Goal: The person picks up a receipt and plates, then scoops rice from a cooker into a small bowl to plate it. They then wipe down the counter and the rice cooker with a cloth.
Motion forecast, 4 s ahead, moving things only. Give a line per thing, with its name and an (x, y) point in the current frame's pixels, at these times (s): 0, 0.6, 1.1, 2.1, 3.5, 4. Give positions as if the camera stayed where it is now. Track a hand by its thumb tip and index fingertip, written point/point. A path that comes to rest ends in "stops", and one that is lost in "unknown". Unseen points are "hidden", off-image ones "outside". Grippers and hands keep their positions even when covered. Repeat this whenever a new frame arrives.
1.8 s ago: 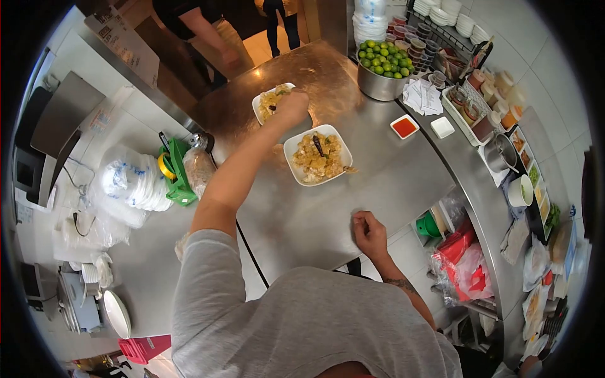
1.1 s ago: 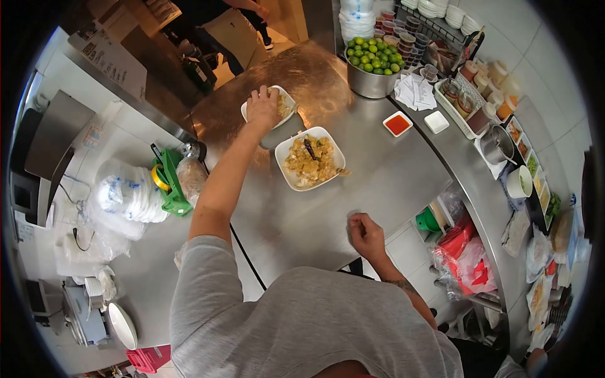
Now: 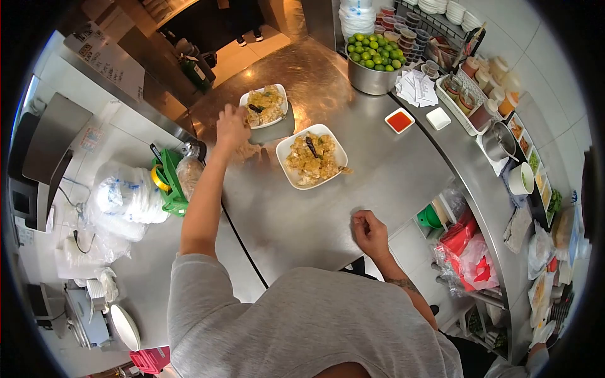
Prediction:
light gray cloth: (186, 262) (186, 262) (186, 262) (197, 339) (149, 308) (149, 308)
brownish cloth: hidden hidden hidden (121, 375) (117, 364) (113, 338)
large white plate: hidden hidden hidden (130, 366) (123, 335) (116, 332)
left hand: (245, 128)/(245, 111) (292, 301)/(378, 193) outside (177, 371)/(177, 368) (120, 359)/(119, 355) (116, 338)/(112, 333)
right hand: (358, 220)/(359, 216) (357, 219)/(357, 216) (352, 225)/(352, 223) (169, 356)/(172, 354) (130, 333)/(130, 328) (126, 328)/(127, 327)

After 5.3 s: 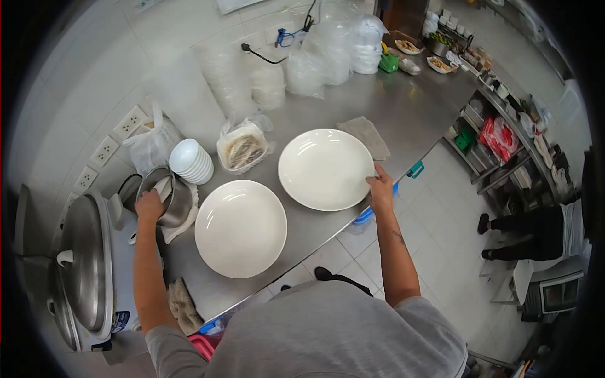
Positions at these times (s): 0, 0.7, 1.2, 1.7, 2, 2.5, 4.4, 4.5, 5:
light gray cloth: (366, 137) (368, 121) (434, 106) (412, 121) (432, 114) hidden hidden hidden hidden
large white plate: (326, 169) (317, 162) (317, 162) (317, 162) (317, 162) (317, 162) hidden hidden hidden
white plastic rice paddle: (161, 191) (148, 215) (148, 215) hidden hidden hidden hidden hidden hidden
left hand: (157, 201)/(154, 194) (212, 189)/(212, 168) (336, 150)/(342, 134) (427, 136)/(434, 129) (485, 136)/(486, 133) (497, 112)/(492, 108) (481, 27)/(482, 25) (475, 28)/(476, 26) (454, 55)/(453, 54)
right hand: (367, 179)/(372, 164) (356, 123)/(360, 112) (428, 105)/(431, 99) (404, 134)/(404, 120) (449, 132)/(444, 119) (505, 130)/(507, 125) (494, 152)/(493, 155) (493, 154)/(492, 157) (494, 145)/(494, 148)

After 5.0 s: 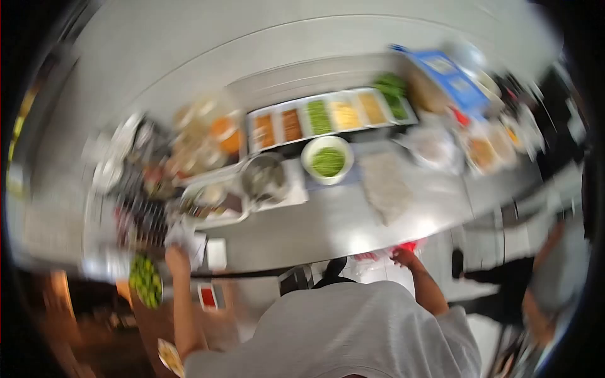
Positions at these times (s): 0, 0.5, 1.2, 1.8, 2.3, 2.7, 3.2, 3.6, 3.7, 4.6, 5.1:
gray cloth with dark stripes: (386, 185) (386, 185) (386, 185) (386, 185) (388, 177) (486, 193) (523, 175) (540, 170) (536, 173) (410, 185) hidden
left hand: (180, 248)/(176, 245) (369, 254)/(365, 221) (489, 332)/(500, 321) (518, 207)/(515, 199) (400, 190)/(397, 173) (487, 214)/(494, 202) (523, 194)/(529, 180) (540, 189)/(544, 173) (535, 190)/(539, 173) (425, 205)/(424, 186) outside
right hand: (391, 259)/(392, 254) (417, 336)/(417, 334) (408, 365)/(406, 369) (497, 246)/(497, 244) (500, 243)/(499, 242) (496, 257)/(494, 259) (472, 290)/(470, 290) (467, 287)/(464, 288) (465, 294)/(462, 295) (402, 350)/(400, 349) outside

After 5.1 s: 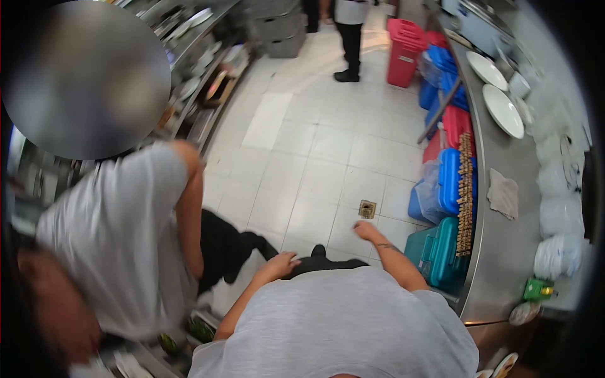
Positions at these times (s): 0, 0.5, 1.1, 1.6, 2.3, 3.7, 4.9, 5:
brownish cloth: (458, 39) (458, 39) (458, 39) (462, 51) (444, 13) stops
left hand: (299, 263)/(294, 256) (369, 130)/(366, 127) (440, 32)/(442, 33) (461, 47)/(467, 51) (444, 13)/(446, 11) outside stops
right hand: (356, 230)/(355, 229) (412, 207)/(413, 212) (447, 46)/(446, 47) (470, 50)/(472, 52) (480, 25)/(481, 27) (487, 3)/(489, 6) stops

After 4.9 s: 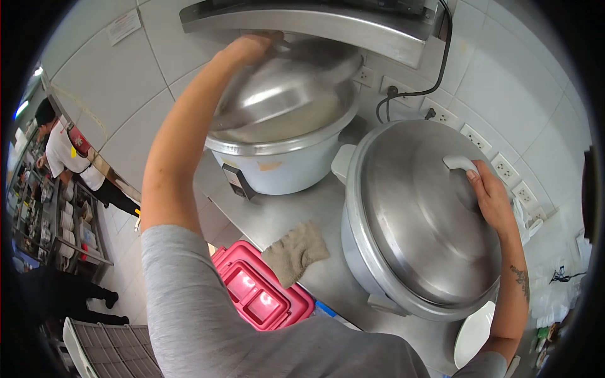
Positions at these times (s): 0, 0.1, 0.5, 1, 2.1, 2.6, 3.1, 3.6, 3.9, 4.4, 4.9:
steel rice cooker lid with white handle: (284, 83) (293, 95) (368, 177) (432, 178) (430, 165) stops
red plastic bin with lid: (260, 290) (260, 290) (260, 290) (260, 290) (260, 290) (260, 290) (260, 290) (260, 290) (257, 293) (251, 289) (231, 265)
left hand: (267, 49)/(282, 37) (275, 57)/(295, 46) (372, 112)/(394, 103) (459, 150)/(469, 141) (254, 88)/(258, 92) outside outside outside (252, 335)/(254, 338) (235, 321)/(237, 322) (214, 288)/(210, 287)
right hand: (472, 171)/(472, 167) (473, 171)/(471, 167) (507, 163)/(492, 154) (519, 222)/(519, 203) (515, 281)/(523, 257) (506, 303)/(512, 288) (492, 335)/(488, 327) (336, 350)/(329, 350) (300, 314)/(310, 313) (287, 308)/(293, 306) (261, 281)/(276, 276)

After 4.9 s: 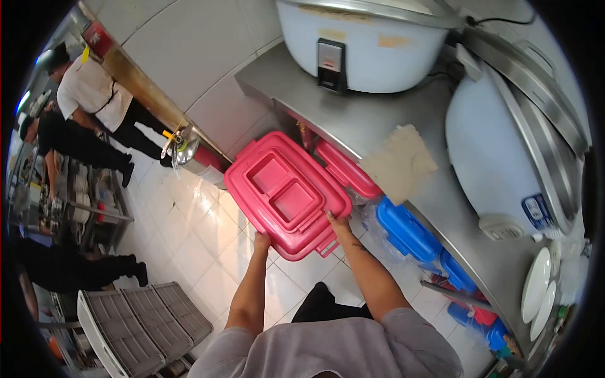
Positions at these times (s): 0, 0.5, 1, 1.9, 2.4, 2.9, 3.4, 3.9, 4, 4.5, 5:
red plastic bin with lid: (286, 195) (317, 209) stops
white plastic rice paddle: hidden hidden hidden (561, 220) (559, 215) (572, 236) (583, 223) (559, 229) (558, 229) (560, 232) (562, 217)
metal utensil: hidden hidden hidden (581, 232) (581, 232) (581, 232) (581, 232) (581, 232) (581, 232) (572, 221) (576, 238)
left hand: (266, 225)/(258, 225) (466, 227)/(459, 221) (563, 220)/(563, 215) (559, 235)/(566, 223) (553, 240)/(557, 229) (562, 231)/(567, 227) (571, 233)/(573, 226) (546, 244)/(549, 235) (545, 245)/(548, 236) (547, 249)/(549, 240) (547, 238)/(549, 229)
right hand: (325, 213)/(339, 208) (414, 291)/(411, 288) (549, 277)/(546, 279) (537, 242)/(540, 236) (526, 230)/(526, 224) (534, 252)/(533, 249) (555, 235)/(553, 232) (550, 214)/(548, 214) (549, 215)/(548, 214) (555, 217)/(556, 215) (560, 226)/(562, 221)

